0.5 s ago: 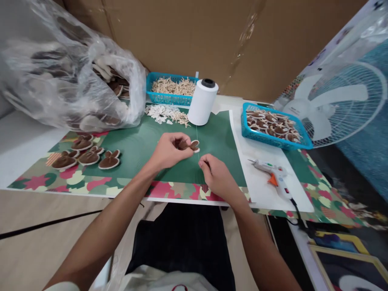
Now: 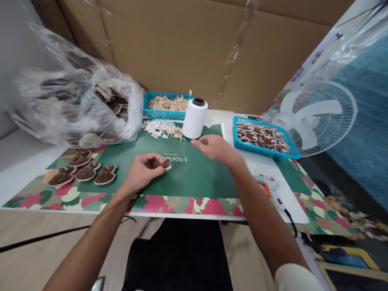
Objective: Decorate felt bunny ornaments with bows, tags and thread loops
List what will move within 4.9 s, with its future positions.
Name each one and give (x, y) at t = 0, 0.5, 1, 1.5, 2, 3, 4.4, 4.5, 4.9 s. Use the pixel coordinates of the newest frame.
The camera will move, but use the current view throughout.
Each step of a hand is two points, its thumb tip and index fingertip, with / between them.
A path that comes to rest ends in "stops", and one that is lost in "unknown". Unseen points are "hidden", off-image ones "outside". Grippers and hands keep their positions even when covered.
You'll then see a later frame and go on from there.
brown felt bunny: (161, 164) (154, 170) (153, 170) (158, 170) (157, 171) (163, 172) (196, 195) (197, 195) (191, 184)
white thread strand: (184, 154) hidden hidden hidden hidden (197, 167) (198, 172) (197, 167) (193, 161)
left hand: (167, 168)/(162, 165) (161, 176)/(158, 172) (162, 176)/(158, 171) (165, 176)/(160, 172) (163, 178)/(160, 174) (169, 178)/(165, 173) (204, 203)/(202, 198) (203, 204)/(202, 198) (197, 190)/(193, 183)
right hand: (191, 143)/(201, 153) (172, 109)/(173, 117) (317, 82)/(305, 100) (197, 114)/(202, 105) (197, 97)/(197, 102) (197, 255)/(189, 251) (214, 204)/(207, 208) (209, 185)/(205, 190) (202, 182)/(201, 189)

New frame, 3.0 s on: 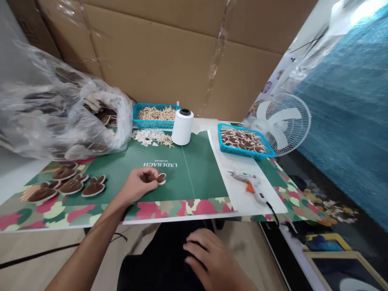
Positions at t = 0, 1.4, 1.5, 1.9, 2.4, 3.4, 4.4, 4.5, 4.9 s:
brown felt bunny: (155, 178) (187, 197) (188, 197) (182, 187) (187, 187) (194, 204) (190, 193) (191, 192) (197, 193)
white thread strand: (187, 171) (188, 175) (187, 170) (184, 166) (187, 167) (191, 178) (189, 169) (189, 168) (193, 169)
left hand: (161, 184)/(157, 179) (196, 204)/(193, 199) (194, 205)/(193, 200) (188, 192)/(184, 186) (193, 194)/(190, 188) (202, 213)/(199, 207) (195, 199)/(193, 194) (197, 197)/(194, 192) (203, 199)/(200, 194)
right hand: (191, 257)/(183, 253) (204, 203)/(199, 208) (198, 186)/(195, 191) (193, 185)/(193, 192) (199, 191)/(199, 198) (206, 211)/(207, 221) (198, 192)/(197, 199) (198, 197)/(199, 206) (207, 183)/(203, 188)

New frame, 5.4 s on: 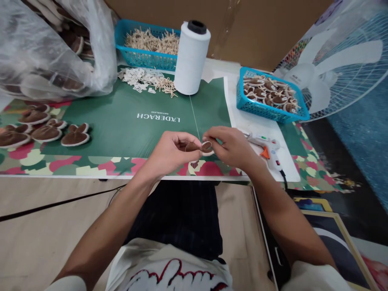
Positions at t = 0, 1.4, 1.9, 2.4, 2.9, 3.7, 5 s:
brown felt bunny: (198, 148) (194, 146) (192, 142) (196, 148) (193, 146) (194, 144) (189, 139)
white thread strand: (195, 118) (194, 118) (191, 116) (193, 116) (192, 118) (193, 117) (185, 113)
left hand: (205, 155)/(203, 150) (203, 151)/(201, 148) (200, 148)/(196, 142) (204, 156)/(201, 150) (203, 151)/(200, 148) (203, 148)/(200, 142) (198, 138)/(194, 133)
right hand: (210, 140)/(205, 145) (210, 156)/(204, 161) (204, 145)/(200, 151) (208, 133)/(202, 140) (208, 152)/(203, 158) (204, 155)/(201, 162) (200, 149)/(201, 146)

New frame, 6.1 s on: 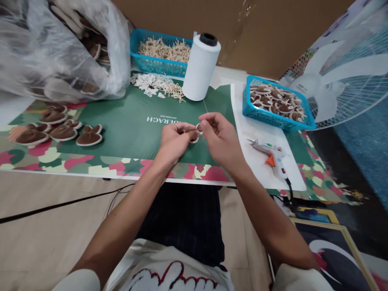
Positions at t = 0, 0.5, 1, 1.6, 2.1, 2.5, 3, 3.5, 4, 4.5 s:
brown felt bunny: (194, 133) (194, 115) (145, 95) (188, 146) (190, 151) (189, 149) (191, 154) stops
white thread strand: (206, 107) (207, 100) (209, 93) hidden hidden hidden hidden hidden hidden hidden
left hand: (205, 130)/(200, 130) (200, 112)/(196, 110) (160, 90)/(154, 92) (184, 140)/(185, 139) (193, 145)/(192, 146) (186, 143)/(190, 149) (194, 146)/(192, 154) (197, 153)/(194, 159) (192, 151)/(191, 160) (180, 143)/(190, 153)
right hand: (200, 121)/(199, 121) (199, 108)/(202, 112) (204, 110)/(208, 102) (196, 144)/(194, 145) (199, 140)/(194, 152) (195, 142)/(190, 147) (197, 140)/(188, 150) (197, 146)/(190, 151) (193, 149)/(189, 153) (198, 143)/(190, 149)

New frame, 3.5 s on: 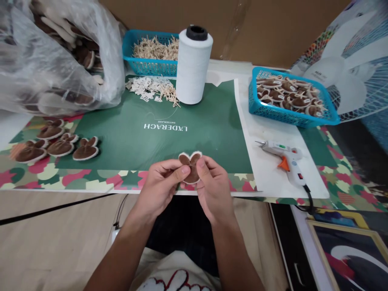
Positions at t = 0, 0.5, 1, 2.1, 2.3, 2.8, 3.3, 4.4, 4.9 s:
brown felt bunny: (190, 168) (187, 166) (188, 166) (82, 143) (77, 140) stops
left hand: (195, 169)/(193, 173) (190, 165)/(190, 174) (175, 159)/(189, 165) (34, 181)/(30, 171) (51, 175)/(46, 165) (85, 169)/(79, 151) (95, 167)/(79, 146) (158, 162)/(164, 152) (162, 166)/(163, 155)
right hand: (196, 158)/(189, 163) (193, 162)/(188, 165) (198, 155)/(189, 160) (80, 137)/(85, 130) (60, 111)/(77, 117) (83, 92)/(79, 88) (74, 75)/(72, 77) (167, 163)/(158, 159) (168, 164)/(162, 162)

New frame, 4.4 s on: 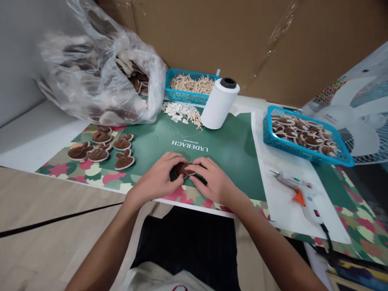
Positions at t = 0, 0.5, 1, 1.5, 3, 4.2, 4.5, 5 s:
brown felt bunny: (185, 170) (184, 170) (183, 170) (186, 171) (209, 148) (206, 144) (209, 144) (204, 147)
left hand: (185, 174)/(190, 165) (187, 178)/(189, 167) (186, 177)/(189, 169) (184, 174)/(187, 175) (213, 155)/(213, 149) (212, 146)/(209, 140) (215, 142)/(211, 139) (211, 148)/(209, 142)
right hand: (193, 176)/(184, 170) (192, 176)/(187, 174) (192, 177)/(187, 173) (200, 155)/(196, 152) (220, 143)/(217, 150) (213, 136)/(212, 143) (212, 152)/(211, 161) (217, 143)/(212, 152)

